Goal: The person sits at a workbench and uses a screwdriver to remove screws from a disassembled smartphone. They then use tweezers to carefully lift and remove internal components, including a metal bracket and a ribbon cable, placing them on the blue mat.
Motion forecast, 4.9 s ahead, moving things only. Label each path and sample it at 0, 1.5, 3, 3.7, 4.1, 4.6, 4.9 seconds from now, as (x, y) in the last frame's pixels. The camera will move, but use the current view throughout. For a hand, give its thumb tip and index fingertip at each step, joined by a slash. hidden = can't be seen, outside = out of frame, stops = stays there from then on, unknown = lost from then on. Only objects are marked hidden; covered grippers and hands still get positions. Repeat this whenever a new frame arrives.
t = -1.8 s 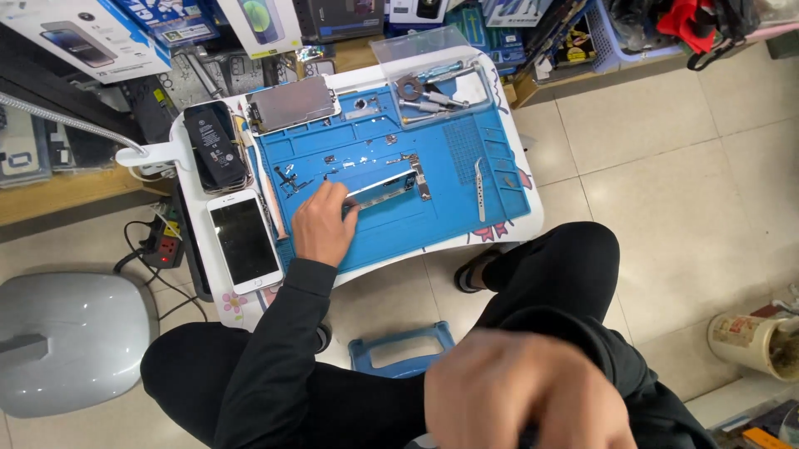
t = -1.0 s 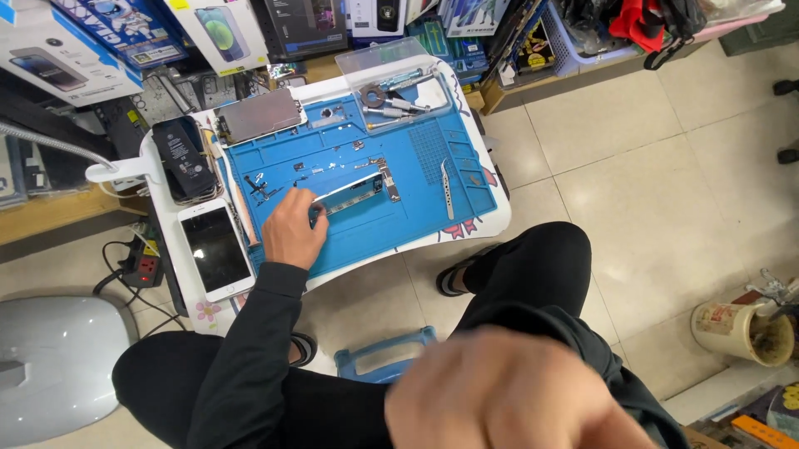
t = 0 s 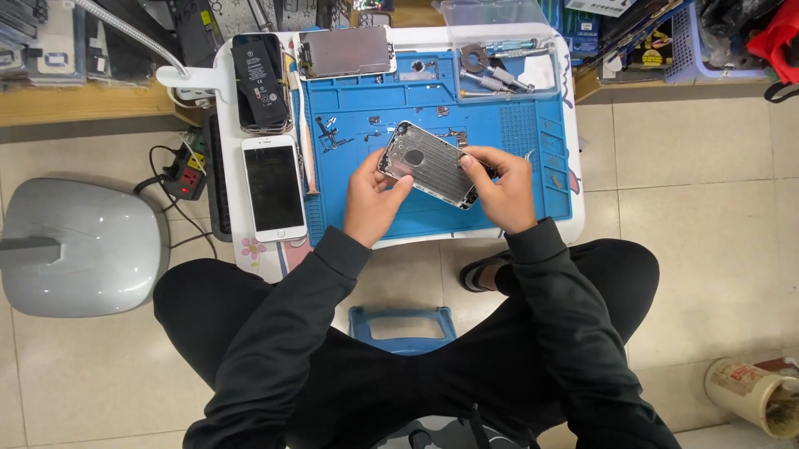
silver phone rear housing: (429, 165) (420, 162) (415, 177) (411, 168) (411, 157) (417, 167) (414, 165)
curved metal tweezers: (529, 155) (529, 155) (529, 155) (529, 155) (529, 155) (527, 180) (532, 152)
left hand: (410, 179)/(397, 145) (408, 181)/(392, 146) (417, 183)/(397, 136) (390, 166)/(396, 148) (396, 163)/(386, 135) (397, 162)/(407, 159) (396, 166)/(406, 156)
right hand: (463, 156)/(454, 152) (457, 176)/(455, 160) (435, 197)/(435, 187) (436, 192)/(437, 179) (443, 182)/(437, 175) (526, 176)/(536, 183) (534, 154)/(538, 151)

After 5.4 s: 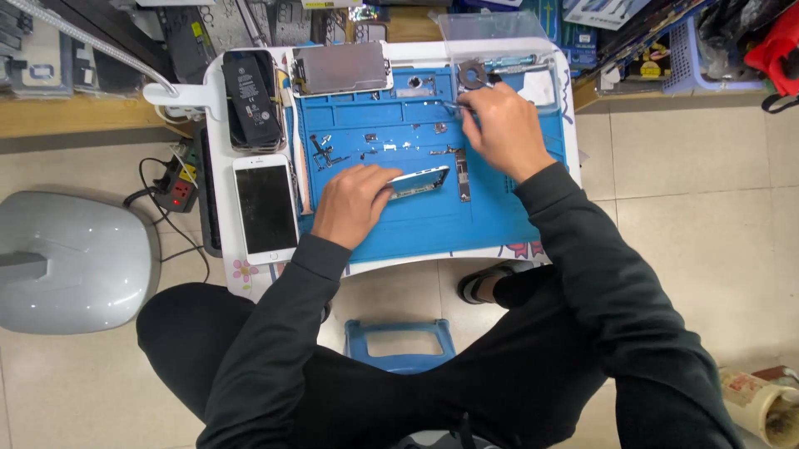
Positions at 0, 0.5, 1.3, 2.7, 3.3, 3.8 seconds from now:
silver phone rear housing: (411, 185) (413, 183) (413, 184) (411, 196) (417, 202) (417, 201)
curved metal tweezers: (459, 107) (448, 99) (438, 104) (444, 151) (442, 199) (436, 205)
left hand: (389, 188)/(399, 171) (390, 187)/(400, 172) (391, 186)/(399, 175) (402, 174)/(400, 165) (405, 187)/(419, 181) (405, 188)/(415, 187)
right hand: (464, 107)/(461, 98) (451, 98)/(449, 93) (447, 98)/(449, 96) (451, 134)/(449, 131) (446, 182)/(439, 182) (451, 190)/(447, 186)

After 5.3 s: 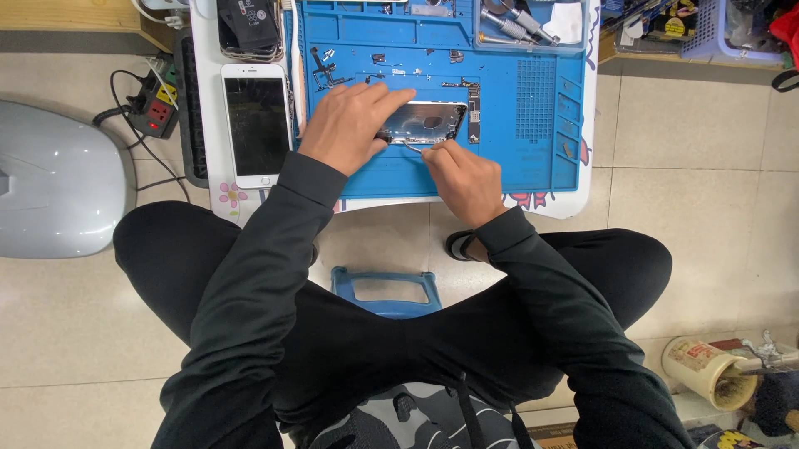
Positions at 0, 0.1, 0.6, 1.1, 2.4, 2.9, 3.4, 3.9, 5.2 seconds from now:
left hand: (383, 142)/(409, 88) (381, 142)/(408, 88) (387, 142)/(410, 91) (391, 139)/(409, 96) (400, 134)/(400, 118) stops

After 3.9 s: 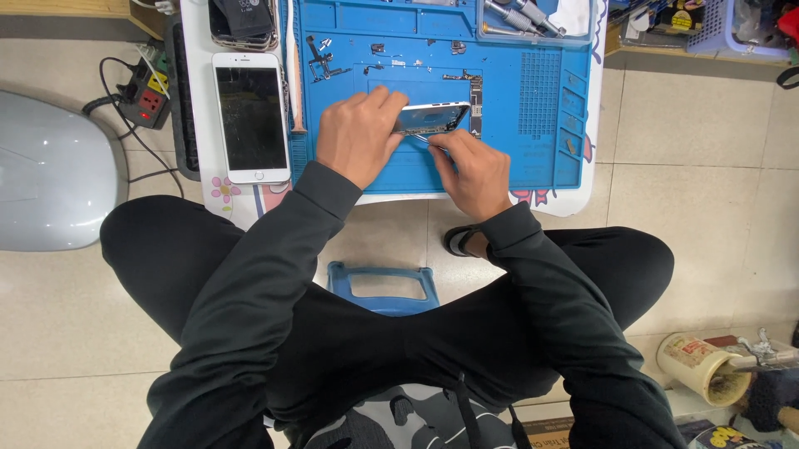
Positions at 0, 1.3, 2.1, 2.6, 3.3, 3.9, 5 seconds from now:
curved metal tweezers: (429, 142) (428, 141) (425, 141) (421, 146) (418, 144) (504, 112) (510, 1)
left hand: (400, 130)/(398, 111) (397, 130)/(400, 108) (396, 135)/(400, 109) (390, 143)/(403, 105) (389, 144)/(403, 105) (398, 127)/(403, 107) (400, 121)/(412, 102)
right hand: (436, 145)/(431, 142) (433, 144)/(429, 142) (431, 144)/(427, 140) (426, 148)/(420, 143) (424, 147)/(418, 141) (510, 124)/(494, 134) (494, 7)/(491, 23)

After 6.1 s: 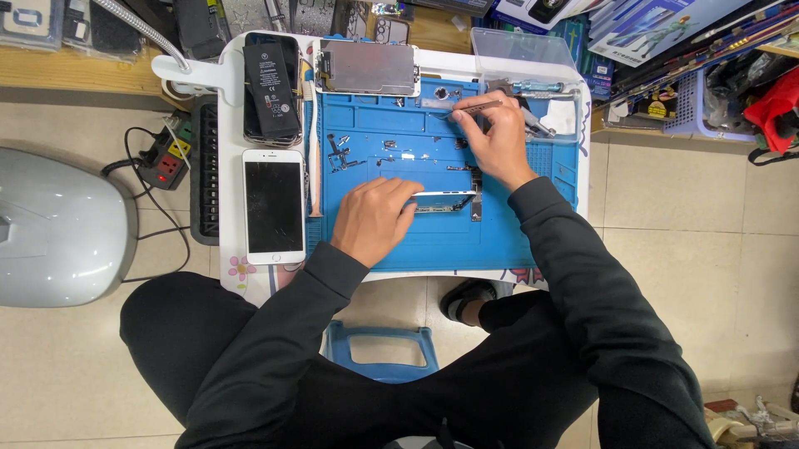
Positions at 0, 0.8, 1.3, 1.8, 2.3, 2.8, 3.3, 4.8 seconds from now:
curved metal tweezers: (476, 109) (485, 110) (485, 109) (485, 111) (488, 111) (521, 130) (482, 224) (460, 215)
right hand: (457, 111)/(454, 112) (469, 114)/(466, 112) (468, 115)/(466, 115) (470, 117)/(468, 118) (471, 116)/(469, 118) (497, 131)/(491, 135) (465, 220)/(460, 218) (446, 212)/(441, 210)

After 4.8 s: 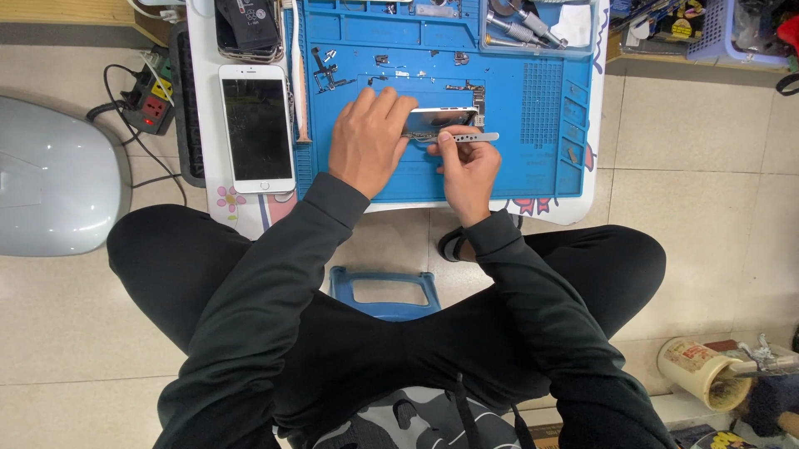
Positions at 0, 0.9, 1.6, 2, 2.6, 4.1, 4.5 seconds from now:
curved metal tweezers: (459, 137) (463, 139) (463, 139) (461, 140) (463, 141) (543, 162) (543, 162)
silver precision screwdriver: (538, 26) (538, 26) (538, 26) (538, 26) (538, 26) (554, 22) (560, 11)
right hand: (444, 135)/(439, 133) (446, 136)/(440, 134) (444, 136)/(439, 134) (443, 136)/(439, 134) (447, 135)/(442, 138) (576, 32)/(572, 33) (567, 17)/(572, 18)

